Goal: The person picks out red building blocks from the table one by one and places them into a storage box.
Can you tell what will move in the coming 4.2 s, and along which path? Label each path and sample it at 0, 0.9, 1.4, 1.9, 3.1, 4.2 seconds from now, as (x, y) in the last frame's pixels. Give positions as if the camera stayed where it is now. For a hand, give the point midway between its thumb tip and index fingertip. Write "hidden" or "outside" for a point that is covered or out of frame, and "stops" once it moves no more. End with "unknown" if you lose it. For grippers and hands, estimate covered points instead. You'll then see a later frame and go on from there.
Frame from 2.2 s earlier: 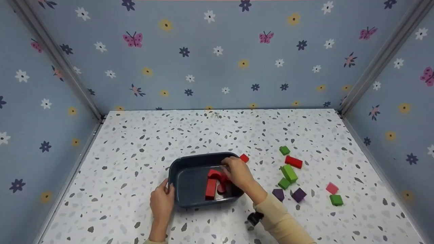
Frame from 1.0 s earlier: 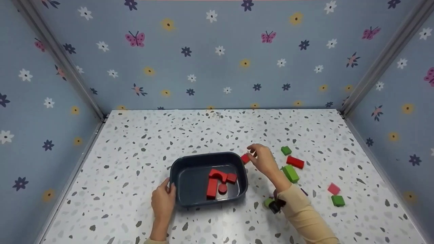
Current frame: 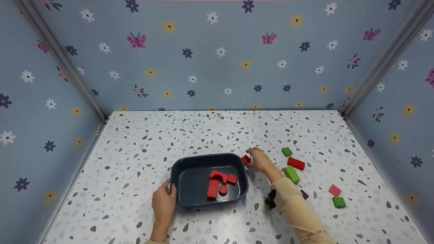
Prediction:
red cube block: (246, 160) (246, 160) (247, 161) (250, 163) (243, 163) (211, 178)
right hand: (242, 156) (238, 158) (240, 162) (243, 162) (235, 161) (203, 174)

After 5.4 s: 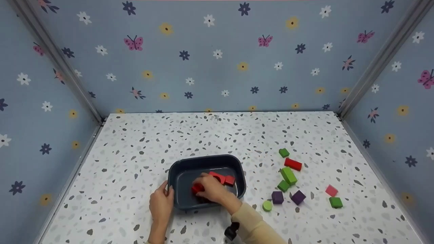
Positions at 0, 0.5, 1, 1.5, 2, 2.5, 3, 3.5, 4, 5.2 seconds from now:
right hand: (190, 185) (191, 189) (192, 191) (192, 192) (189, 186) (199, 180) (217, 176) (240, 169) (259, 163) (286, 154)

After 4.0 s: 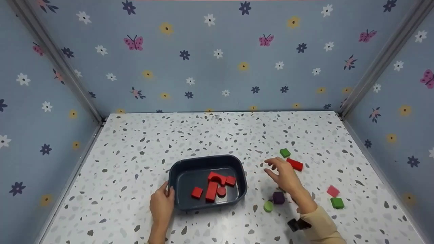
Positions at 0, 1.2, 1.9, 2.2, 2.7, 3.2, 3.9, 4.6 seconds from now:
long red rectangular block: (295, 164) (295, 164) (294, 163) (294, 164) (294, 164) (297, 164) (285, 161) (264, 162)
right hand: (260, 163) (288, 154) (288, 159) (289, 160) (290, 162) (292, 162) (279, 159) (259, 161)

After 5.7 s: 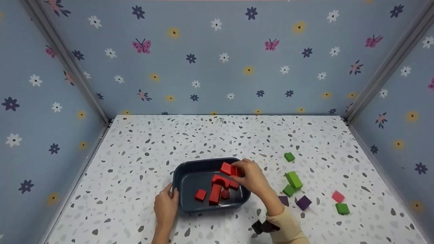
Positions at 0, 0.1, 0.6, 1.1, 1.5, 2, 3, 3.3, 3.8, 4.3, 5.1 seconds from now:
long red rectangular block: (230, 169) (227, 170) (211, 176) (199, 180) (196, 183) (197, 183) stops
left hand: (169, 183) (169, 182) (169, 183) (169, 183) (169, 183) (169, 182) (170, 183) (169, 183) (169, 183) (172, 180) (183, 175)
right hand: (226, 169) (222, 169) (207, 174) (196, 178) (194, 180) (197, 181) (199, 182) (199, 179) (211, 174) (237, 172) (275, 171)

